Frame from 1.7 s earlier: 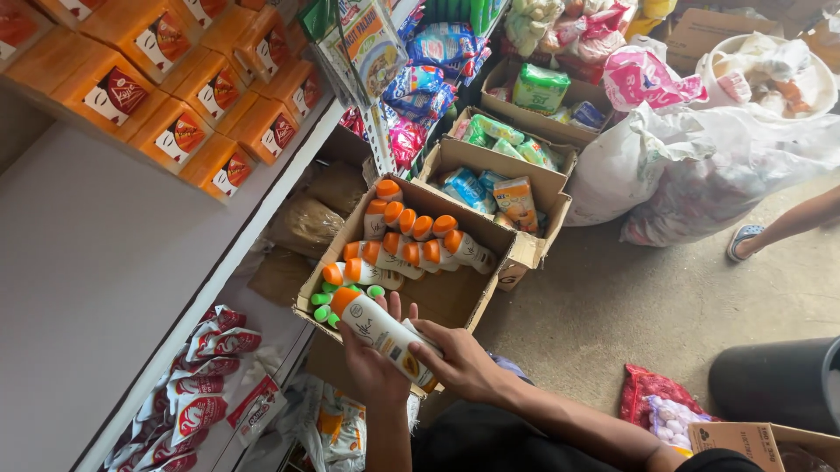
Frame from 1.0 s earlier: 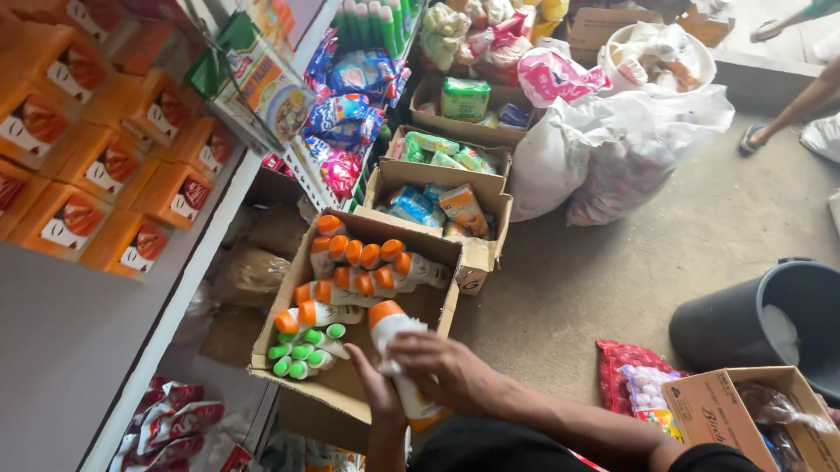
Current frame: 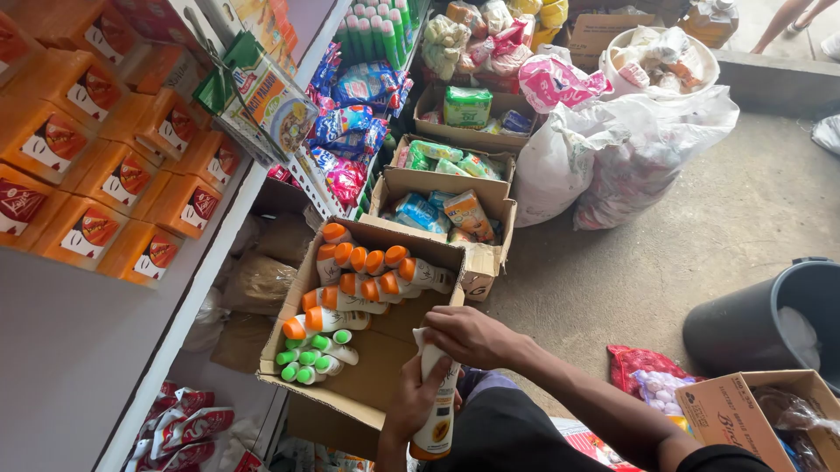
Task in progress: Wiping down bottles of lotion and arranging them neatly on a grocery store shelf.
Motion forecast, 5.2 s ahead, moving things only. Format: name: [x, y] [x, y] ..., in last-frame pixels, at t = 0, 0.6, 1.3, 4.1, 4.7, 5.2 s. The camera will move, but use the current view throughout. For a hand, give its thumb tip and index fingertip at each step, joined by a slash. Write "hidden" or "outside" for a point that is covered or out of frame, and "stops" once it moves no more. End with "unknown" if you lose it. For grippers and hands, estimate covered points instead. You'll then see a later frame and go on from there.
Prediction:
white lotion bottle with orange cap: [434, 397] [385, 347] [396, 311] outside outside outside
white wiping tissue: [429, 349] [405, 365] [421, 346] hidden hidden [424, 454]
left hand: [448, 357]/[452, 371] [350, 330]/[389, 323] [351, 315]/[387, 296] outside outside outside
right hand: [424, 334]/[431, 335] [416, 373]/[399, 358] [432, 358]/[425, 342] unknown

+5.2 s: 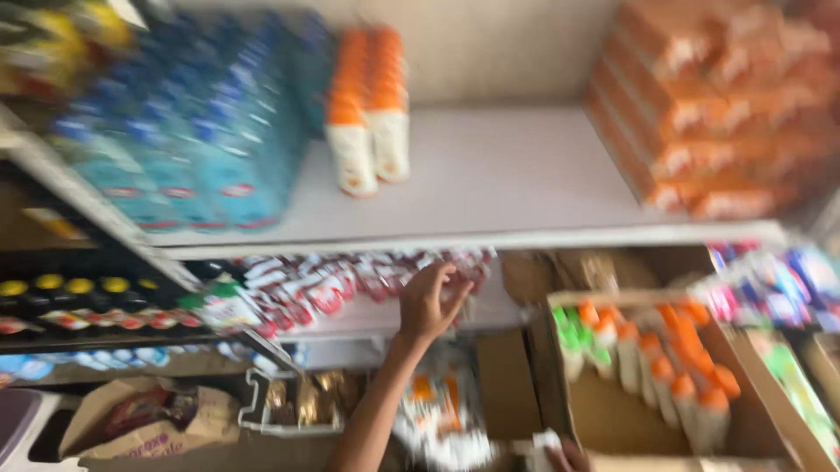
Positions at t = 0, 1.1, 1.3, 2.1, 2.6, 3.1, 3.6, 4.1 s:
white lotion bottle with orange cap: hidden [687, 391] [687, 385] [710, 326] [645, 380] [576, 378] [547, 364] [549, 346]
white wiping tissue: [546, 450] outside outside [814, 452] [732, 328] [598, 416] [553, 390] [548, 378]
left hand: [472, 286]/[455, 270] [705, 412]/[677, 414] [725, 414]/[700, 386] [700, 327]/[686, 289] [625, 346]/[677, 368] [535, 349]/[592, 368] [497, 353]/[544, 336] [517, 363]/[544, 318]
right hand: [556, 455]/[551, 461] outside outside [834, 453]/[827, 442] [740, 341]/[741, 332] outside/[590, 423] outside/[539, 400] [542, 443]/[542, 383]

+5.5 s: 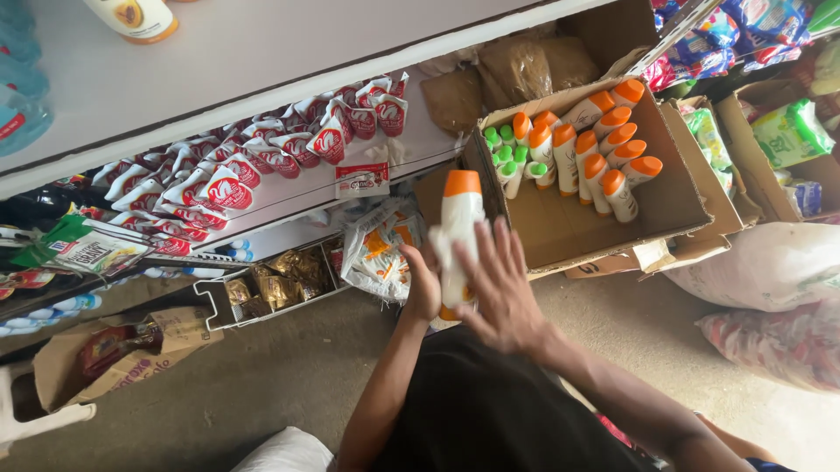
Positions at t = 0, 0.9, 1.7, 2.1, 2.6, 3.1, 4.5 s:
white lotion bottle with orange cap: [461, 241] [459, 246] [448, 236] [440, 227] [434, 231] [447, 266] [460, 267]
white wiping tissue: [449, 246] [447, 234] [439, 277] [431, 296] [434, 289] [438, 285] [461, 207]
left hand: [401, 248]/[462, 211] [423, 229]/[453, 210] [392, 217]/[460, 224] [378, 215]/[444, 215] [410, 211]/[443, 212] [433, 241]/[466, 255] [446, 245]/[468, 249]
right hand: [455, 310]/[458, 240] [436, 321]/[449, 236] [466, 346]/[435, 276] [472, 369]/[428, 304] [472, 377]/[434, 292] [481, 374]/[439, 288] [473, 306]/[457, 229]

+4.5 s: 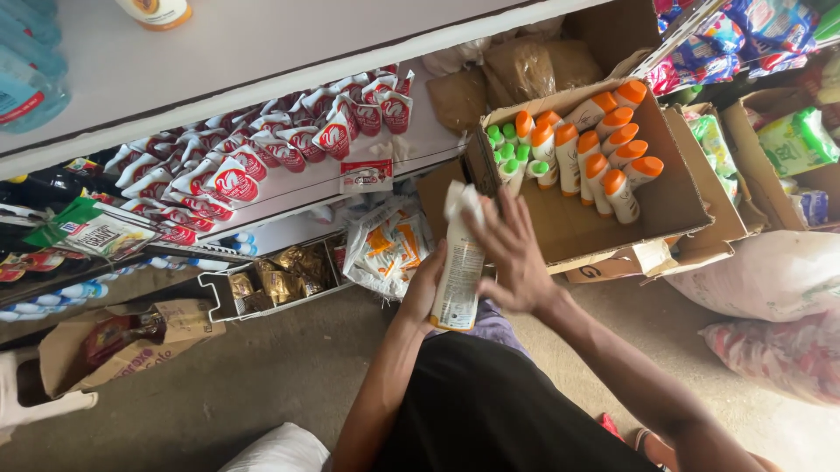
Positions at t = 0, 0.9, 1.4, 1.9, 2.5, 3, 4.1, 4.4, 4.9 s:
white lotion bottle with orange cap: [461, 265] [471, 262] [486, 261] [496, 272] [469, 254] [442, 233] [549, 248] [567, 250] [535, 199]
white wiping tissue: [461, 203] [491, 207] [502, 186] [516, 190] [490, 193] [468, 248] [600, 246] [631, 223] [602, 235]
left hand: [447, 243]/[468, 248] [459, 236]/[483, 248] [468, 241]/[489, 263] [479, 249]/[488, 281] [454, 232]/[477, 238] [415, 226]/[449, 220] [546, 214]/[570, 237] [568, 198]/[590, 224] [542, 162]/[569, 190]
right hand: [472, 300]/[457, 225] [492, 317]/[482, 229] [506, 281]/[494, 205] [535, 224]/[524, 200] [467, 271]/[484, 208] [450, 318]/[462, 255] [613, 263]/[586, 232] [620, 245]/[633, 219] [600, 253]/[612, 222]

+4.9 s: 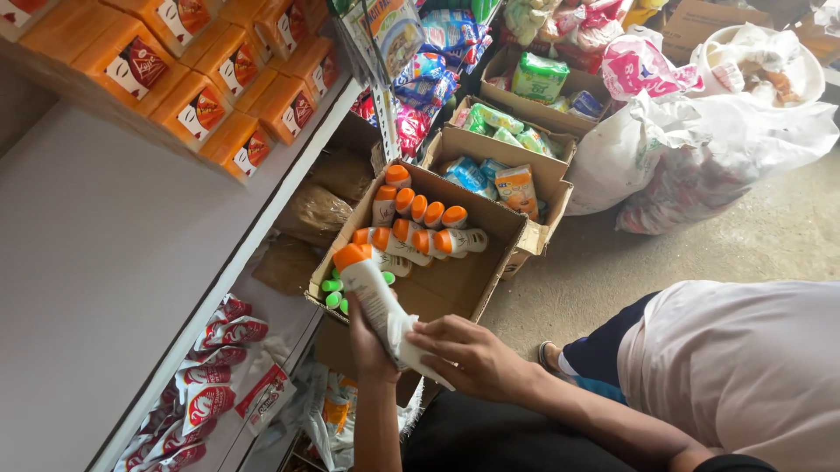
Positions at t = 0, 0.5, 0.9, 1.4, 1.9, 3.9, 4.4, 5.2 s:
white lotion bottle with orange cap: [378, 305] [370, 328] [346, 349] [360, 374] [337, 461] outside hidden hidden
white wiping tissue: [412, 347] [381, 331] [380, 385] [373, 366] outside [299, 410] [486, 338] [503, 173]
left hand: [346, 295]/[387, 288] [342, 323]/[371, 300] [315, 349]/[352, 338] [318, 369]/[355, 351] outside/[327, 429] unknown
right hand: [425, 359]/[409, 333] [396, 342]/[383, 325] [381, 398]/[388, 382] [375, 352]/[391, 369] outside/[330, 459] [291, 414]/[280, 399] [490, 345]/[473, 330] [495, 174]/[499, 160]

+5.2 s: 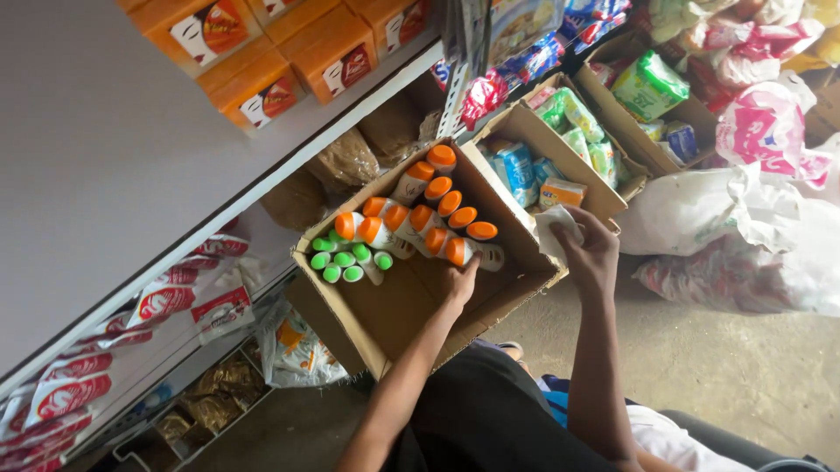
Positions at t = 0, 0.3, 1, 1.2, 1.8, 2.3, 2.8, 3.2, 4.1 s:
white lotion bottle with orange cap: [448, 249] [397, 255] [363, 305] [350, 289] [368, 277] [373, 277] [391, 280] [422, 301] [385, 308]
white wiping tissue: [556, 231] [506, 248] [335, 289] [326, 366] [337, 361] [346, 357] [375, 327] [434, 252] [396, 266]
left hand: [481, 253]/[466, 266] [396, 252]/[396, 251] [314, 279]/[351, 265] [293, 277]/[340, 258] [309, 256]/[357, 244] [320, 256]/[367, 245] [350, 251]/[390, 244] [387, 263]/[428, 271] [372, 278]/[388, 284]
right hand: [547, 228]/[560, 213] [502, 242]/[509, 228] [335, 296]/[330, 293] [333, 371]/[328, 366] [349, 356]/[344, 359] [351, 362]/[351, 363] [378, 328]/[376, 325] [437, 265]/[434, 258] [397, 276]/[387, 276]

